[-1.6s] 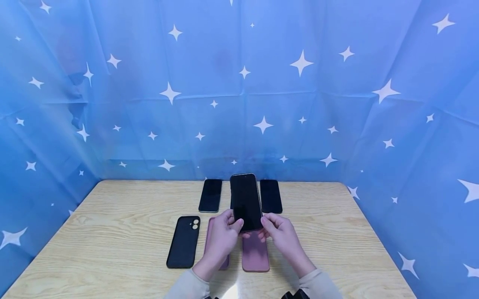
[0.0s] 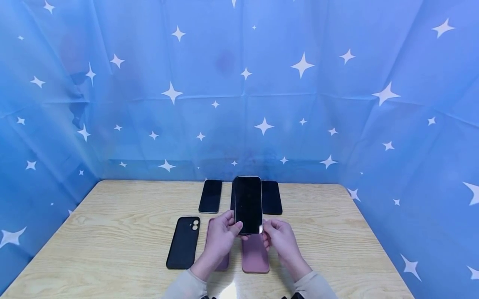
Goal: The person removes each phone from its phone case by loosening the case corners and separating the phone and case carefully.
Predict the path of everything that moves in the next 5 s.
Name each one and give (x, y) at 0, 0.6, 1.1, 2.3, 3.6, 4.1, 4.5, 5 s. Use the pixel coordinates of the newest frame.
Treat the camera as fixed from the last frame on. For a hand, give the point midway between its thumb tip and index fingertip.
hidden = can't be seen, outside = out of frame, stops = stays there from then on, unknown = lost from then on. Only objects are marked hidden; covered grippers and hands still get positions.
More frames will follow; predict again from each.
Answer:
black-screen smartphone with silver edge: (248, 204) (247, 205) (248, 205) (259, 203) (291, 191) (298, 190) (300, 190) (301, 194)
black phone case: (247, 206) (246, 207) (246, 207) (246, 210) (267, 220) (273, 224) (277, 228) (279, 232)
left hand: (250, 220) (248, 222) (249, 222) (251, 222) (268, 236) (274, 240) (277, 243) (281, 250)
right hand: (269, 227) (261, 229) (264, 231) (279, 219) (309, 207) (315, 206) (318, 206) (318, 208)

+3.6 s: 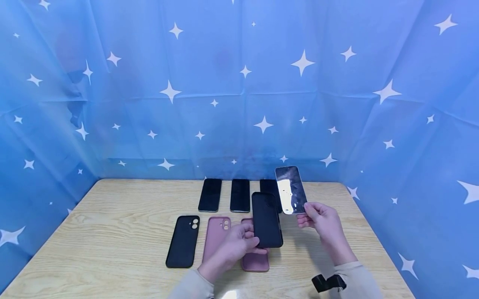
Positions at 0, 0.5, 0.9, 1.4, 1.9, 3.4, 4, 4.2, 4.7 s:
black-screen smartphone with silver edge: (291, 190) (297, 189) (300, 189) (301, 193) (300, 197) stops
black phone case: (267, 219) (273, 223) (276, 227) (279, 231) (280, 235) (283, 238) (286, 241) (287, 243) (290, 246)
left hand: (268, 235) (273, 239) (277, 242) (280, 248) (281, 251) (285, 255) (281, 257) (287, 259) (291, 262)
right hand: (309, 206) (315, 205) (318, 205) (318, 206) (317, 209) (319, 209) (321, 203) (320, 203) (315, 202)

